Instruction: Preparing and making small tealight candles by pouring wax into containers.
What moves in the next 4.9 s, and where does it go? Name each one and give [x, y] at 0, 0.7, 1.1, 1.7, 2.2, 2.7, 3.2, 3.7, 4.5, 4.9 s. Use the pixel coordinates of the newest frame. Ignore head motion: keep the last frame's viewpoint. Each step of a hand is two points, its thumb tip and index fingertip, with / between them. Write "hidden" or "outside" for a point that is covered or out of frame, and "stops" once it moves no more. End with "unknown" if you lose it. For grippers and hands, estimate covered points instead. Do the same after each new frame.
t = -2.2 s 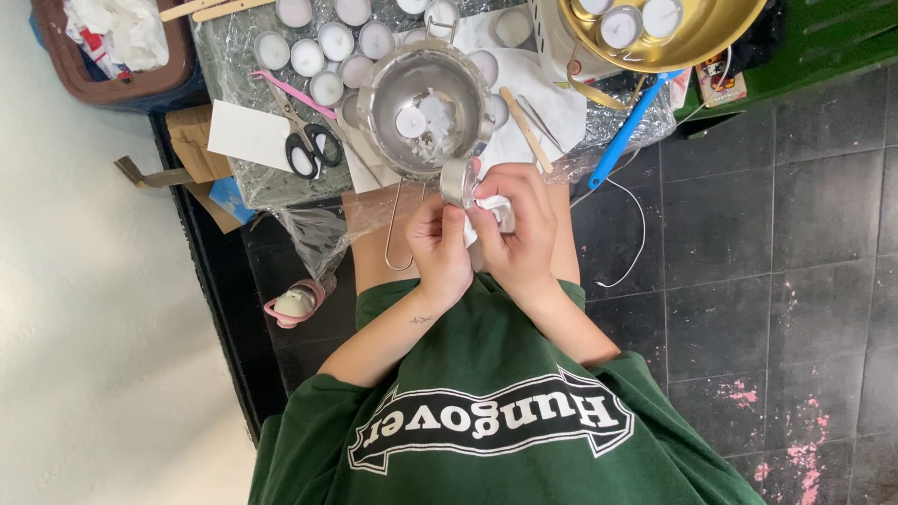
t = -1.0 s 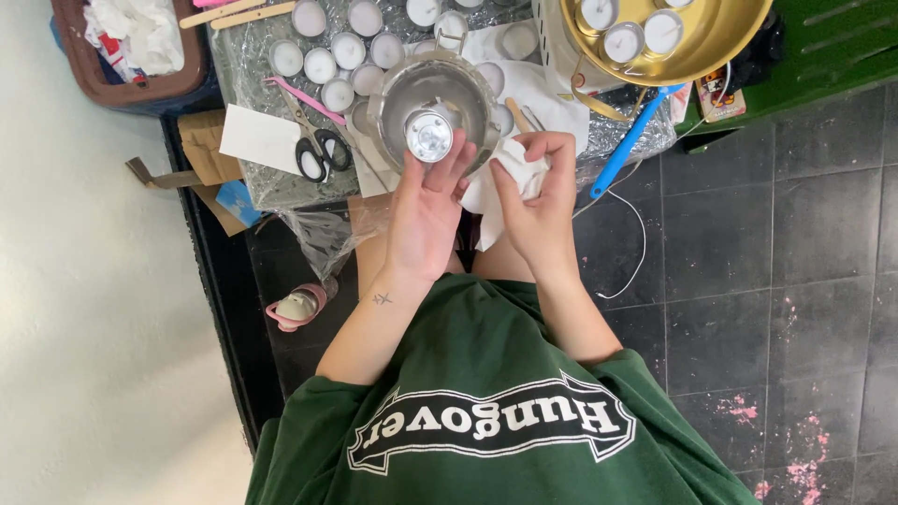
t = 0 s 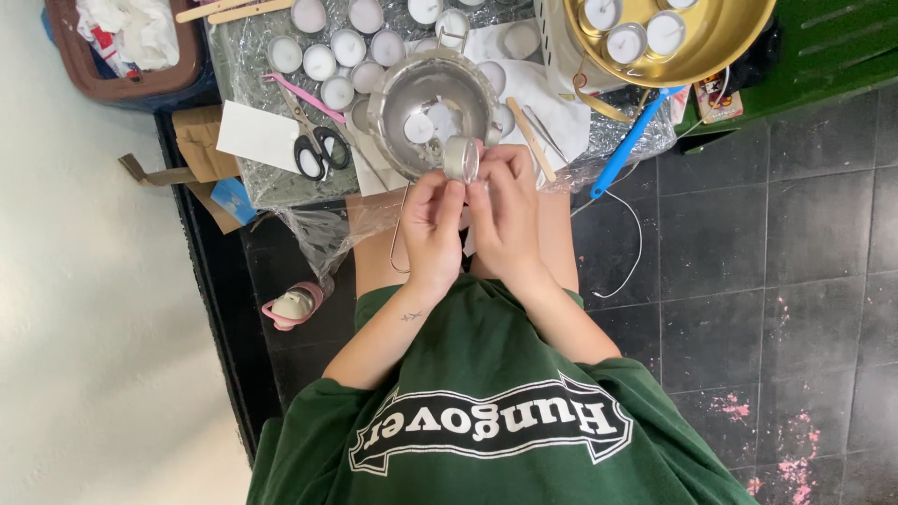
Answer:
clear tealight cup: [462, 159] [475, 160] [470, 161] [477, 161] [470, 168] [447, 161] [298, 36] outside outside outside
white tissue: [471, 236] [488, 219] [486, 227] [484, 226] [484, 233] [494, 200] [423, 1] outside outside hidden
left hand: [457, 186]/[465, 181] [465, 173]/[463, 162] [454, 160]/[450, 139] [477, 199]/[458, 135] [471, 192]/[456, 132] [450, 185]/[432, 137] [295, 51]/[240, 11] outside outside outside
right hand: [474, 188]/[485, 173] [466, 176]/[478, 143] [471, 168]/[480, 149] [480, 158]/[489, 162] [483, 171]/[463, 137] [481, 183]/[484, 146] outside outside outside outside

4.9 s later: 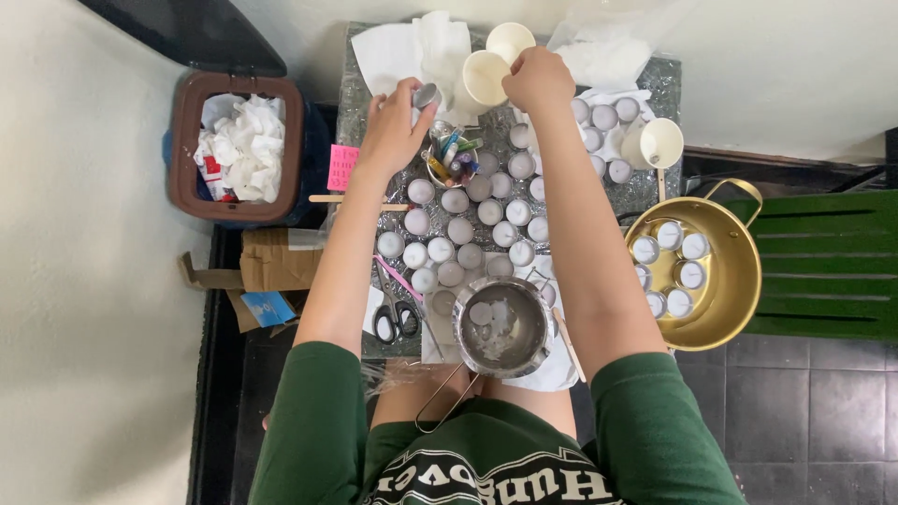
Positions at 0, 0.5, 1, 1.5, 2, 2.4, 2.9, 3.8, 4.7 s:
clear tealight cup: [425, 97] [419, 100] [478, 236] [480, 256] hidden hidden hidden [487, 272] [487, 272]
white tissue: hidden hidden hidden [617, 379] [513, 297] [465, 279] [374, 265] [375, 91] [382, 82]
cream paper cup: [484, 80] [460, 111] [460, 111] [460, 111] [460, 111] [460, 111] [460, 111] [474, 101] [495, 111]
left hand: [431, 104]/[416, 84] [432, 113]/[412, 88] [480, 259]/[475, 225] [475, 279]/[479, 248] [486, 291]/[494, 274] [434, 259]/[433, 246] [338, 230]/[353, 227] [352, 69]/[309, 41] [443, 117]/[434, 69]

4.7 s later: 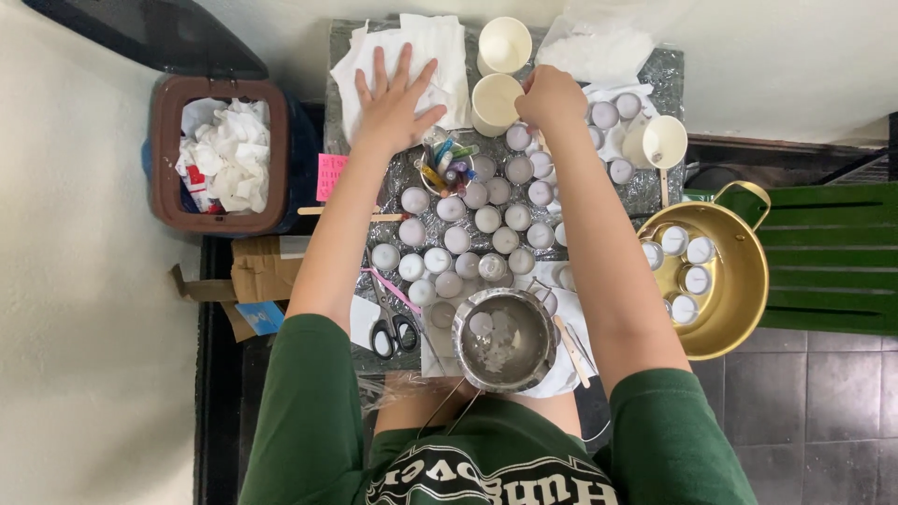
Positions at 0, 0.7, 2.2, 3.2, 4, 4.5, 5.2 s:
white tissue: [382, 77] [363, 88] [369, 83] [438, 236] stops
cream paper cup: [495, 104] [485, 103] hidden [473, 112] [473, 112] hidden hidden
cream paper cup: [504, 46] [504, 46] [504, 46] [451, 10] [429, 67] hidden hidden
left hand: [444, 112]/[433, 63] [411, 108]/[387, 52] [419, 108]/[395, 51] [409, 123]/[402, 66] [375, 128]/[354, 78] [292, 259]/[286, 243] [427, 406]/[408, 365]
right hand: [526, 101]/[527, 93] [513, 98]/[517, 93] [458, 87]/[439, 70] [463, 15]/[469, 19] [434, 80]/[443, 63] unknown

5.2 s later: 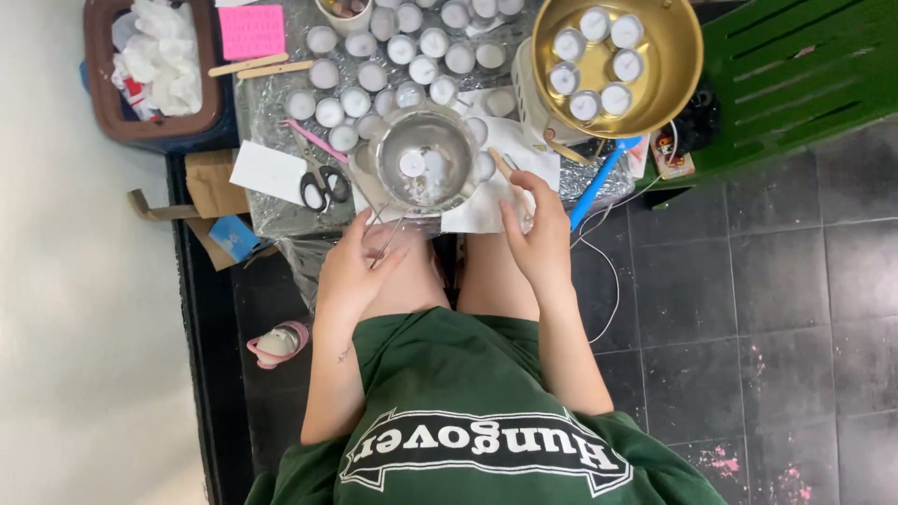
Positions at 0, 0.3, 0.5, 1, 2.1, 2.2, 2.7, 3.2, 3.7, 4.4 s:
steel melting pot with wire handle: [424, 160] [424, 160] [427, 156] [422, 153] [443, 157] stops
metal tweezers: [528, 186] [528, 186] [528, 186] [528, 186] [528, 186] [528, 186] [528, 186] [528, 186] [528, 186] [521, 209]
left hand: [399, 240]/[375, 208] [413, 249]/[396, 243] [413, 248]/[394, 247] [410, 253]/[366, 213] [424, 256]/[399, 219] [424, 256]/[399, 219] [411, 253]/[382, 215] [416, 250]/[370, 204] [413, 251]/[399, 246] [422, 225]/[390, 192]
right hand: [500, 204]/[511, 177] [497, 200]/[511, 171] [486, 193]/[500, 159] [485, 196]/[505, 152] [575, 183]/[593, 178] [591, 173]/[622, 165] [603, 158]/[618, 160] [602, 158]/[620, 161] [569, 186]/[587, 180] [522, 211]/[532, 206]

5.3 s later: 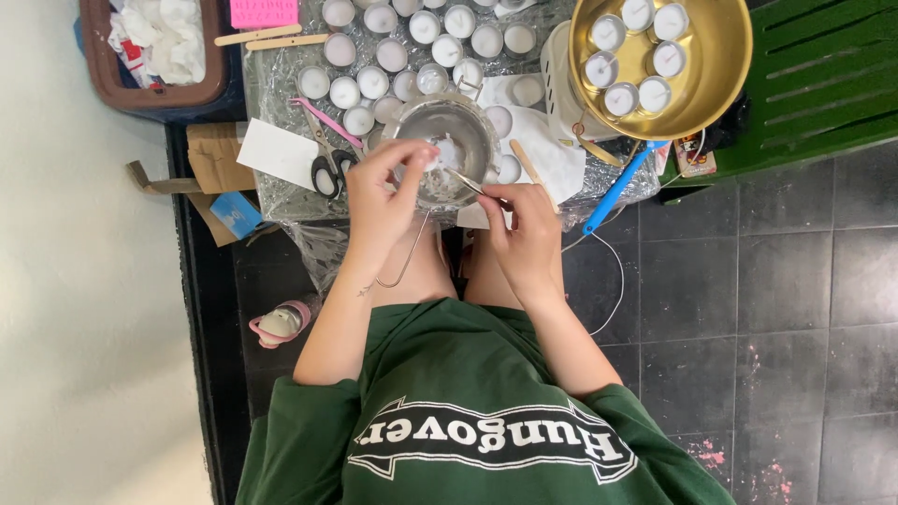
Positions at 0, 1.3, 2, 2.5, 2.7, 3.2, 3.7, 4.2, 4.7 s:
metal tweezers: [476, 187] [675, 66] [640, 55] [636, 60] [637, 56] [649, 44] [651, 36] [639, 46] [651, 35]
tealight cup with melted wax: [600, 69] [600, 69] [600, 69] [600, 69] [608, 63] [618, 50] [616, 43] [609, 56] [613, 44]
left hand: [432, 159]/[437, 155] [405, 231]/[403, 203] [426, 234]/[423, 213] [429, 236]/[419, 210] [430, 238]/[420, 211] [431, 239]/[419, 211] [434, 240]/[420, 208] [436, 237]/[421, 207] [425, 232]/[424, 214]
right hand: [482, 198]/[489, 188] [673, 67]/[684, 61] [644, 58]/[648, 52] [641, 60]/[645, 55] [642, 59]/[644, 56] [647, 48]/[651, 43] [653, 37]/[657, 36] [640, 48]/[648, 44] [654, 41]/[657, 39]

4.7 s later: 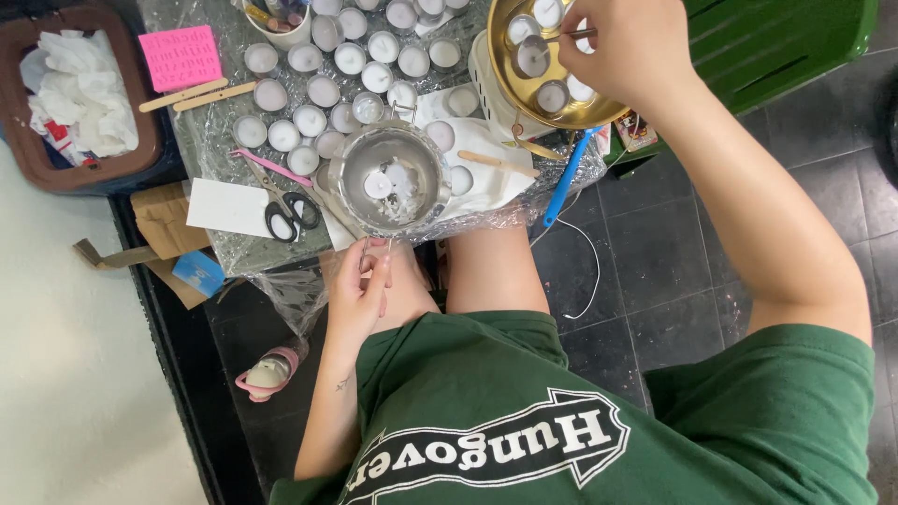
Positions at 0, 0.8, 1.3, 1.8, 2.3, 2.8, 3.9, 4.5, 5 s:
steel melting pot with wire handle: [390, 178] [376, 181] [373, 181] [371, 182] [398, 181] stops
metal tweezers: [568, 36] [483, 120] [511, 165] hidden hidden hidden [416, 161] [416, 160] [424, 165]
tealight cup with melted wax: [532, 56] [457, 135] [494, 173] [502, 181] [494, 169] [490, 170] [392, 169] [381, 159] [391, 162]
left hand: [389, 261]/[385, 243] [370, 263]/[360, 253] [367, 265]/[358, 255] [367, 266]/[358, 256] [386, 262]/[377, 252] stops
right hand: [573, 41]/[575, 39] [480, 125]/[489, 121] [511, 171]/[521, 173] [516, 177]/[527, 177] [510, 168]/[522, 168] [506, 169]/[518, 171] [418, 165]/[424, 160] [422, 164]/[419, 157] [424, 173]/[425, 163]

